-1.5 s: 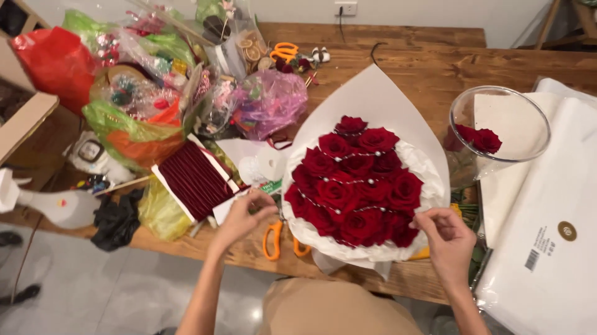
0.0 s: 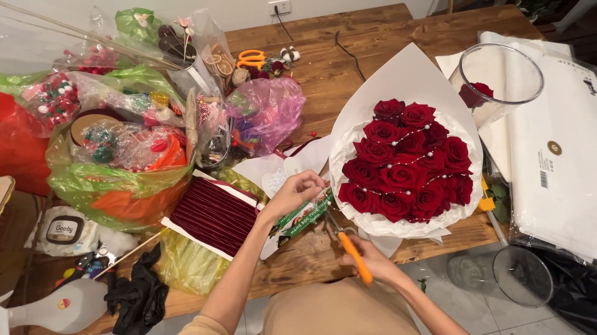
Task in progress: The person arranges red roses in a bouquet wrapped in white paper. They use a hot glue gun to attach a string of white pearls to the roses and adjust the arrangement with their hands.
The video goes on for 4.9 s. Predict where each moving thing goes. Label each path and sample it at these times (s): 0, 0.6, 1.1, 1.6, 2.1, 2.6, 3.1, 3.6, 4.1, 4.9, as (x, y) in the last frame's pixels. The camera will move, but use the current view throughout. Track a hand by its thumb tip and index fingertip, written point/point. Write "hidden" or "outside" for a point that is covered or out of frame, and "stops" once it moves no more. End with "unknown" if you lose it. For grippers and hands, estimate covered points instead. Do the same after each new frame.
orange-handled scissors: (348, 247) (353, 263) (333, 248) (334, 247) (354, 250) (349, 245) stops
left hand: (321, 188)/(324, 188) (317, 197)/(317, 203) (317, 202)/(314, 209) (306, 197)/(305, 198) (358, 233)/(354, 227) (341, 212)/(343, 210) (337, 205)/(340, 207) (338, 199)/(339, 198) (336, 189)/(340, 192) (338, 176)/(349, 181)
right hand: (338, 258)/(341, 238) (340, 256)/(347, 247) (321, 228)/(324, 247) (317, 244)/(327, 248) (342, 251)/(345, 242) (364, 220)/(355, 218) (351, 203)/(346, 196) (361, 206)/(352, 192) (366, 200)/(351, 185) (364, 221)/(360, 212)

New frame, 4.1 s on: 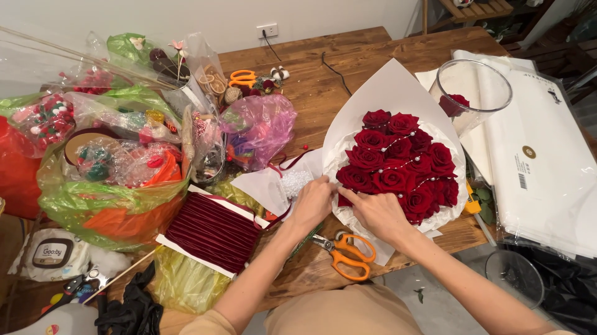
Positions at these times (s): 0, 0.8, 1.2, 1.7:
left hand: (331, 198)/(335, 201) (332, 185)/(342, 189) (331, 185)/(344, 187) (333, 187)/(333, 194)
right hand: (360, 207)/(345, 193) (360, 227)/(355, 218) (398, 232)/(400, 217) (414, 226)/(416, 220)

